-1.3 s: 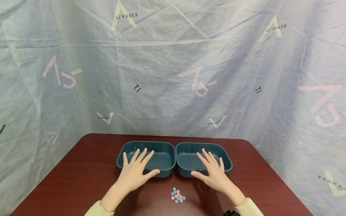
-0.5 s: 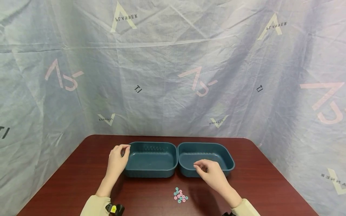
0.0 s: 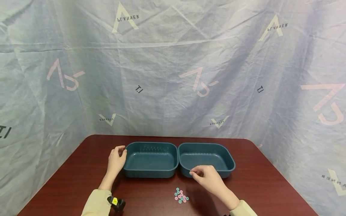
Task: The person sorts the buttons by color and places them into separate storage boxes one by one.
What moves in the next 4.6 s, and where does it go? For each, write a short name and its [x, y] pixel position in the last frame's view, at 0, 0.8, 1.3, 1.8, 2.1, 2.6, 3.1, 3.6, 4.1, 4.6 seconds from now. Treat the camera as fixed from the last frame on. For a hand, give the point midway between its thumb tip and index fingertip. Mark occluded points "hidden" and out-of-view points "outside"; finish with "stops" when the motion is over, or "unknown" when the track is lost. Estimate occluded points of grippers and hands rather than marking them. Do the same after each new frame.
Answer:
small light blue button: [187, 199] [187, 199] [187, 199] [187, 198] [187, 198] [188, 198] [189, 197] [187, 184] [180, 172] [174, 162]
right hand: [190, 174] [187, 191] [187, 199] [187, 200] [187, 201] [188, 199] [190, 196] [187, 183] [181, 171] [175, 161]

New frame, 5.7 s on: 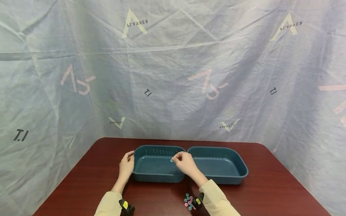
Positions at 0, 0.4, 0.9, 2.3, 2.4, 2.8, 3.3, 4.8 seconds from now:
small light blue button: [171, 161] [170, 161] [167, 161] [167, 168] stops
right hand: [173, 160] [172, 160] [169, 161] [168, 163] [168, 163] [170, 166] [176, 171] [183, 184]

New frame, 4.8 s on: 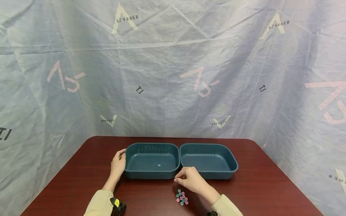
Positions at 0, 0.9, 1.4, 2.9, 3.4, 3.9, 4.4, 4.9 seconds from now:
small light blue button: [179, 190] [179, 190] [179, 190] [179, 191] [182, 182] [178, 171] [176, 164] [173, 162]
right hand: [175, 180] [178, 189] [180, 190] [181, 190] [183, 181] [179, 170] [177, 164] [175, 161]

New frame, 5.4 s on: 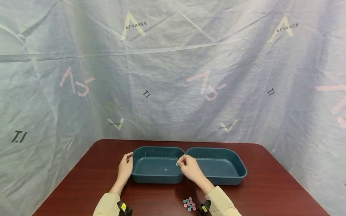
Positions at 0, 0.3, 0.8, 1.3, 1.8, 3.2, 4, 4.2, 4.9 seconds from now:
right hand: [179, 163] [178, 162] [176, 160] [174, 160] [173, 159] [173, 164] [174, 177] [175, 181] [180, 190]

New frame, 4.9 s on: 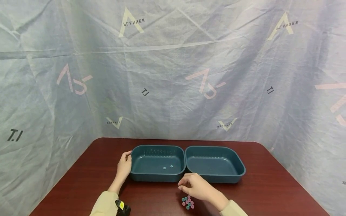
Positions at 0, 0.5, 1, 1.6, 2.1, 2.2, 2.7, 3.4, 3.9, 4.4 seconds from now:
small light blue button: [186, 199] [186, 199] [186, 199] [186, 199] [187, 199] [186, 198] [186, 199] [186, 197] [188, 196] [190, 187]
right hand: [179, 188] [182, 193] [185, 194] [187, 197] [186, 199] [186, 199] [185, 199] [189, 196] [189, 195] [191, 187]

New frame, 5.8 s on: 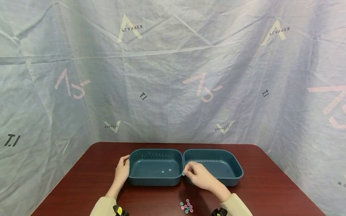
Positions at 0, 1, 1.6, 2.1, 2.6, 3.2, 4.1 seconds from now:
small light blue button: [184, 174] [177, 168] [174, 167] [172, 166] [170, 166] stops
right hand: [185, 174] [178, 168] [175, 166] [174, 165] [171, 165] [170, 165] [168, 166]

